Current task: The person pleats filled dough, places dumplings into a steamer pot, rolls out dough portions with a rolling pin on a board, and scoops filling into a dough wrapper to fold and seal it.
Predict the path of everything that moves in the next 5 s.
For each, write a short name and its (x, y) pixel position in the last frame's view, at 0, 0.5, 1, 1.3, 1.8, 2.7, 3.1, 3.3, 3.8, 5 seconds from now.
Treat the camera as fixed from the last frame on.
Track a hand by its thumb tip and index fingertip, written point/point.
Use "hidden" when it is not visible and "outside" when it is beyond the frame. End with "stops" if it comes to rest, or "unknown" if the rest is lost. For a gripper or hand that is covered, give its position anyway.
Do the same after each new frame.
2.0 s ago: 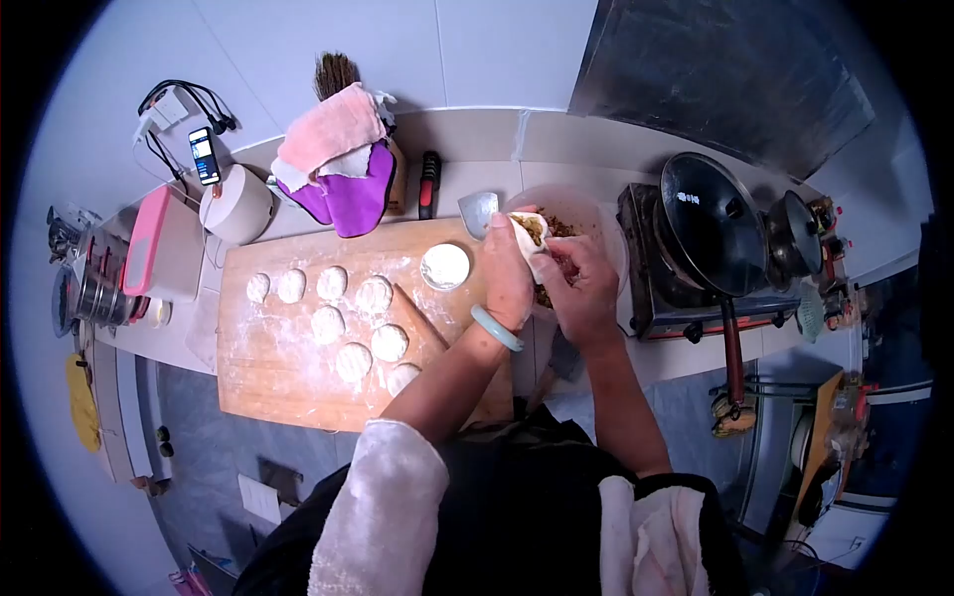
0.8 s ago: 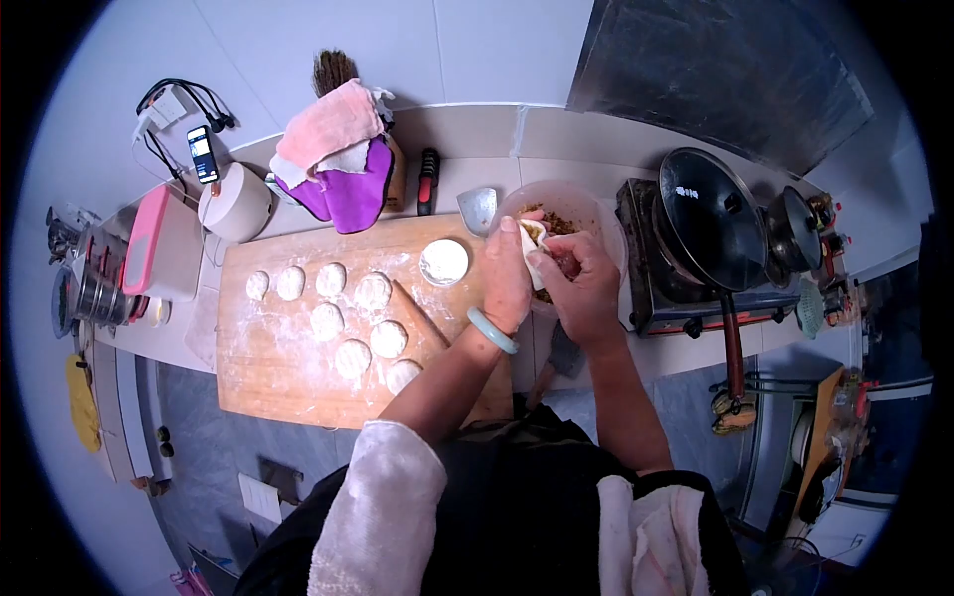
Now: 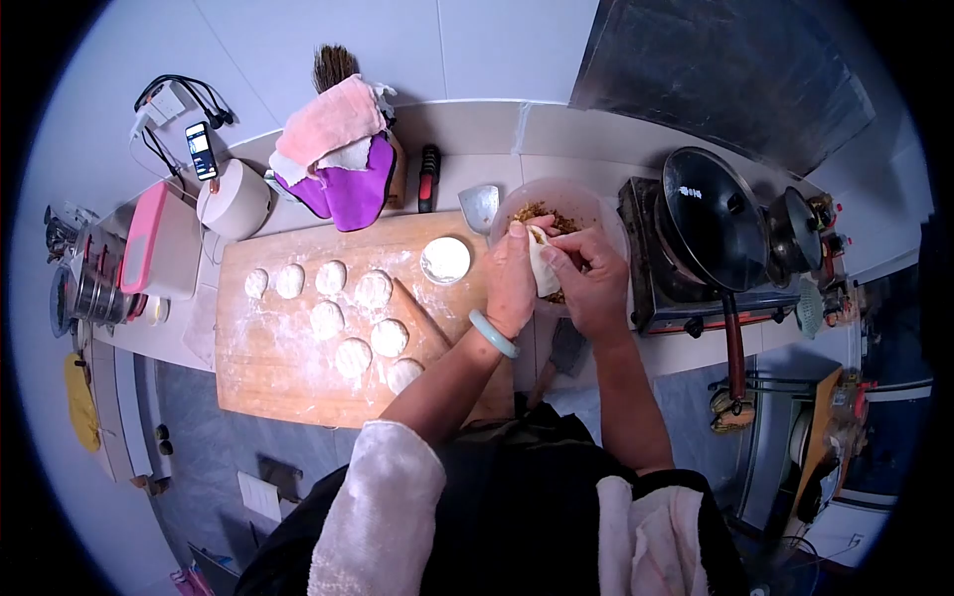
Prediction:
pleated filled dumpling: (541, 259) (541, 255) (543, 262) (534, 278) (509, 289) (409, 356) (318, 417) (308, 427) (290, 400) (255, 356)
left hand: (513, 221)/(548, 220) (517, 221)/(549, 218) (515, 223)/(542, 213) (511, 235)/(533, 219) (490, 254)/(500, 232) (384, 332)/(406, 322) (290, 408)/(292, 389) (281, 423)/(281, 406) (269, 393)/(271, 381) (240, 342)/(247, 333)
right hand: (548, 254)/(552, 246) (546, 253)/(550, 249) (548, 246)/(554, 228) (537, 255)/(537, 246) (501, 261)/(500, 250) (423, 313)/(418, 302) (456, 264)/(453, 260) (447, 264)/(442, 263) (376, 313)/(367, 306) (301, 380)/(291, 360)

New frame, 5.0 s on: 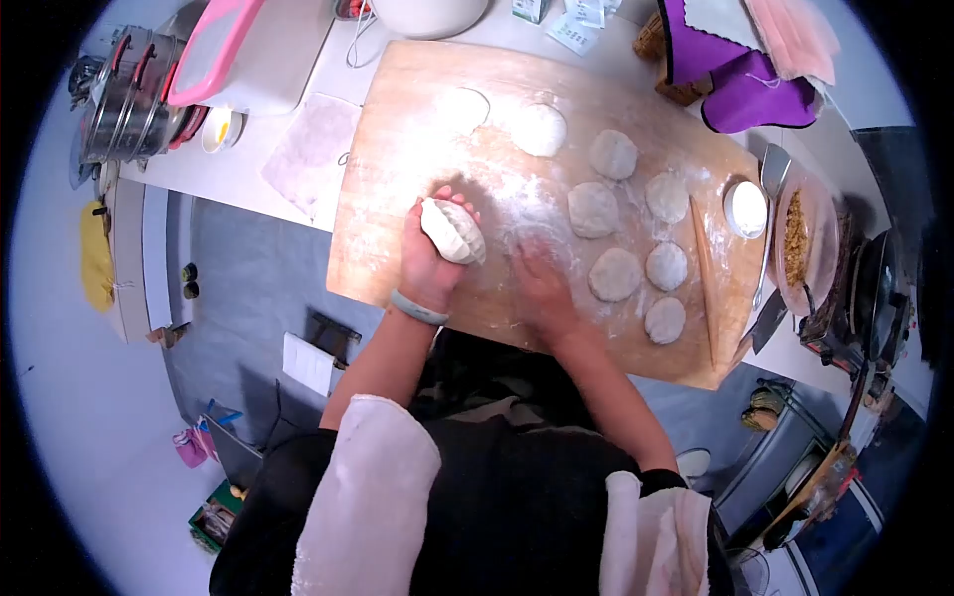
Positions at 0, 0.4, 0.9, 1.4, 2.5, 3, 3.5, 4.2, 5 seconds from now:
pleated filled dumpling: (452, 231) (490, 237) (535, 248) (530, 246) (517, 245) (526, 273) (532, 278) (538, 298) (538, 288)
left hand: (421, 200)/(447, 190) (463, 201)/(488, 194) (506, 212)/(531, 211) (526, 254)/(517, 212) (458, 261)/(461, 222) (494, 315)/(482, 269) (536, 301)/(501, 258) (548, 336)/(506, 279) (538, 305)/(527, 260)
right hand: (519, 283)/(510, 249) (529, 289)/(527, 257) (530, 281)/(554, 239) (522, 265)/(547, 228) (517, 246)/(510, 229) (542, 248)/(528, 238) (555, 279)/(540, 257) (563, 277)/(545, 268) (546, 288)/(542, 264)

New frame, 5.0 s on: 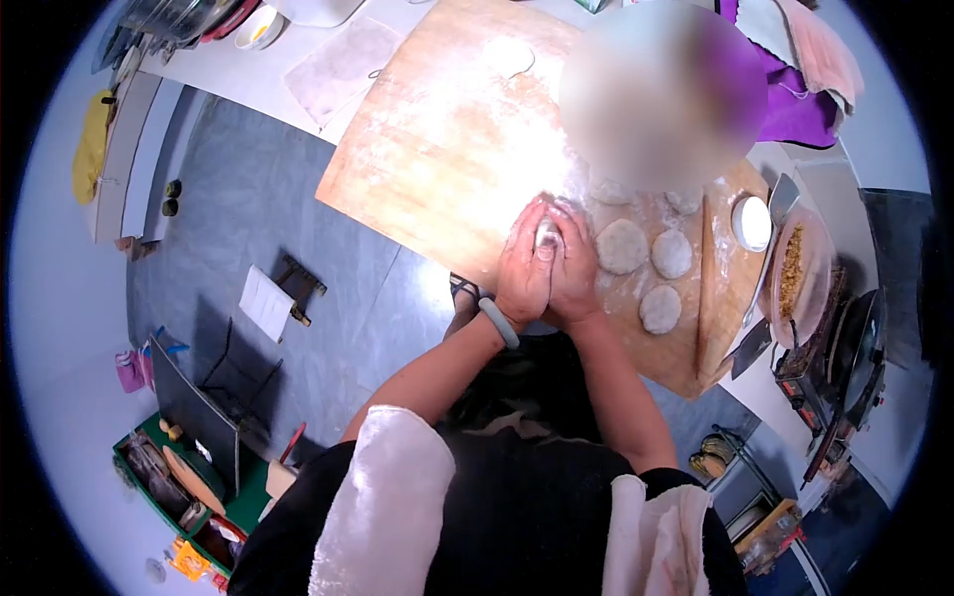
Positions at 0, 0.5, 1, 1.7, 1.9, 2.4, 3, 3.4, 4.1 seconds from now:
pleated filled dumpling: (547, 232) (578, 225) (507, 243) (189, 185) (170, 176) (187, 47) hidden hidden outside
left hand: (547, 243)/(542, 201) (662, 229)/(633, 181) (444, 192)/(531, 187) (156, 193)/(169, 162) (140, 197)/(142, 165) (101, 227)/(117, 221) (172, 233)/(181, 238) (154, 179)/(157, 185) (167, 142)/(166, 148)
right hand: (554, 237)/(554, 213) (643, 222)/(619, 198) (529, 226)/(516, 203) (189, 167)/(176, 170) (182, 156)/(171, 163) (194, 16)/(179, 28) unknown

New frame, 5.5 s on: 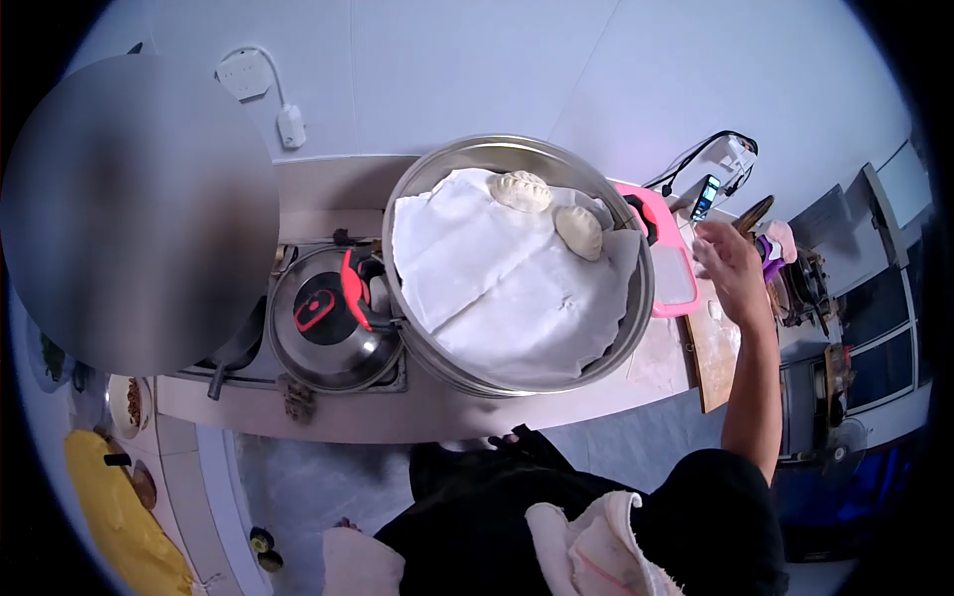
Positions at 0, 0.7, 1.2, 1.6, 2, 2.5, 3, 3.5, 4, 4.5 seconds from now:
round dough portion: (743, 326) (743, 326) (743, 326) (743, 326) (743, 326) (739, 333) (738, 338) (743, 338) (734, 341) (730, 340)
left hand: (348, 505)/(354, 511) (445, 466)/(443, 472) (620, 398)/(613, 403) (719, 357)/(719, 347) (751, 343)/(753, 324) (740, 342)/(743, 332) (744, 355)/(743, 334) (753, 350)/(751, 327) stops
right hand: (697, 241)/(699, 226) (693, 457)/(686, 459) (704, 491)/(700, 491) (724, 455)/(717, 458) (736, 442)/(729, 445) (754, 424)/(748, 427) (776, 344)/(777, 337) (770, 342)/(770, 336) (780, 365)/(779, 360) (779, 369)/(778, 364)

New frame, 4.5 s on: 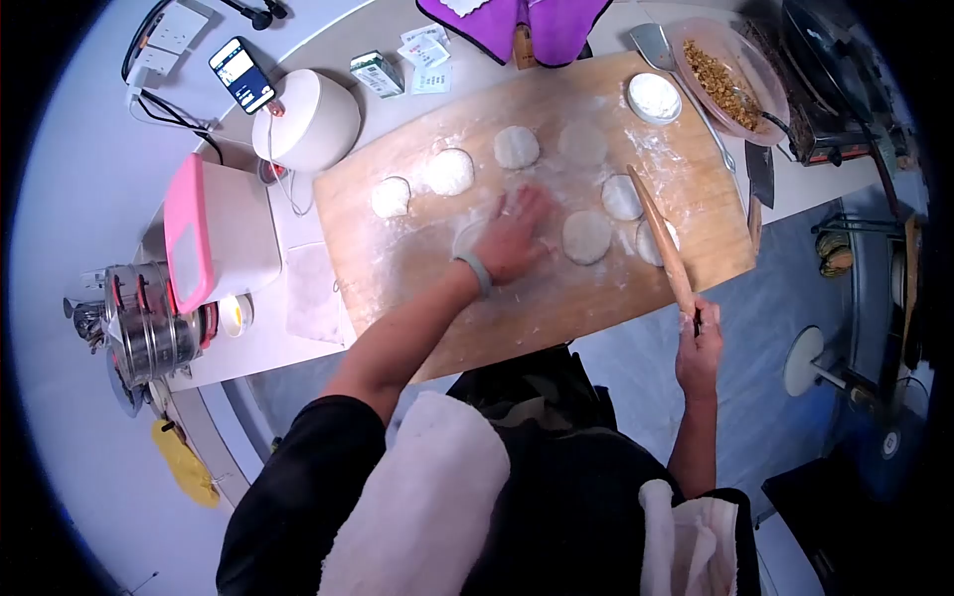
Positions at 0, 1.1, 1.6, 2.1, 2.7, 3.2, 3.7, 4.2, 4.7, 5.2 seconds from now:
round dough portion: (492, 238) (513, 292) (512, 294) stops
wooden rolling pin: (662, 241) (554, 263) (561, 263) (511, 300) (507, 319) (501, 324) (501, 317) (510, 326) (531, 270) (531, 281)
left hand: (551, 249)/(545, 200) (525, 333)/(537, 285) (522, 345)/(532, 287) (483, 312)/(459, 255) (468, 343)/(464, 283) (459, 344)/(455, 287) (475, 350)/(448, 297) (474, 350)/(457, 296) (492, 273)/(466, 218) (493, 297)/(478, 239)
right hand: (687, 316)/(689, 299) (601, 322)/(601, 305) (607, 323)/(609, 304) (558, 313)/(553, 295) (555, 345)/(554, 324) (555, 348)/(552, 327) (556, 324)/(546, 305) (572, 330)/(566, 310) (589, 290)/(590, 265) (599, 301)/(595, 274)

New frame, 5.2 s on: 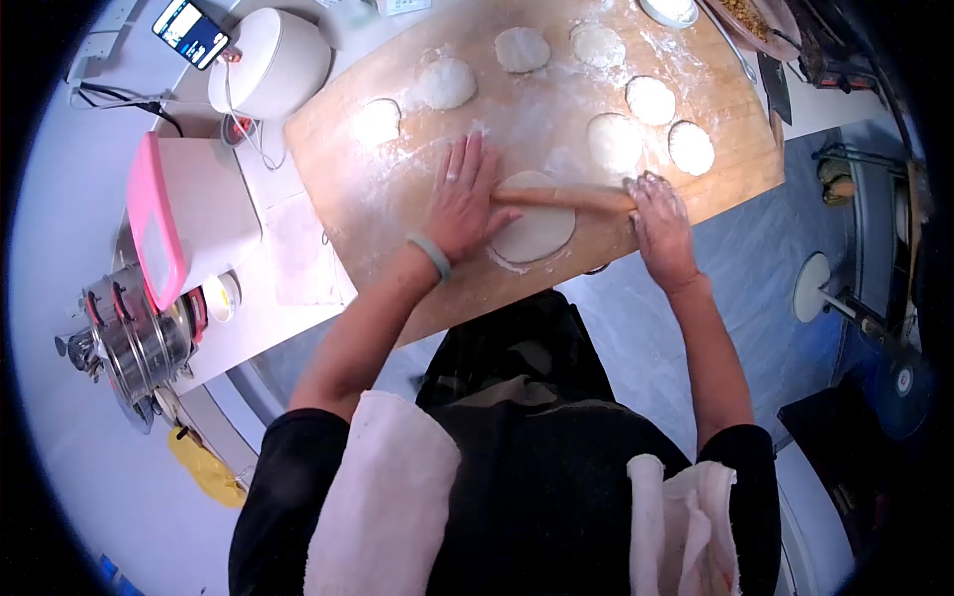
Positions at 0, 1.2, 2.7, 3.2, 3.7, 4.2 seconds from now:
wooden rolling pin: (560, 197) (560, 251) (545, 201) (541, 211) (539, 175) (527, 221)
left hand: (516, 220)/(492, 153) (516, 324)/(493, 263) (501, 222)/(481, 155) (497, 236)/(481, 168) (504, 181)/(481, 114) (476, 249)/(462, 186)
right hand: (639, 215)/(633, 183) (635, 242)/(623, 220) (613, 223)/(613, 204) (605, 234)/(602, 214) (601, 201)/(600, 180) (586, 247)/(583, 225)

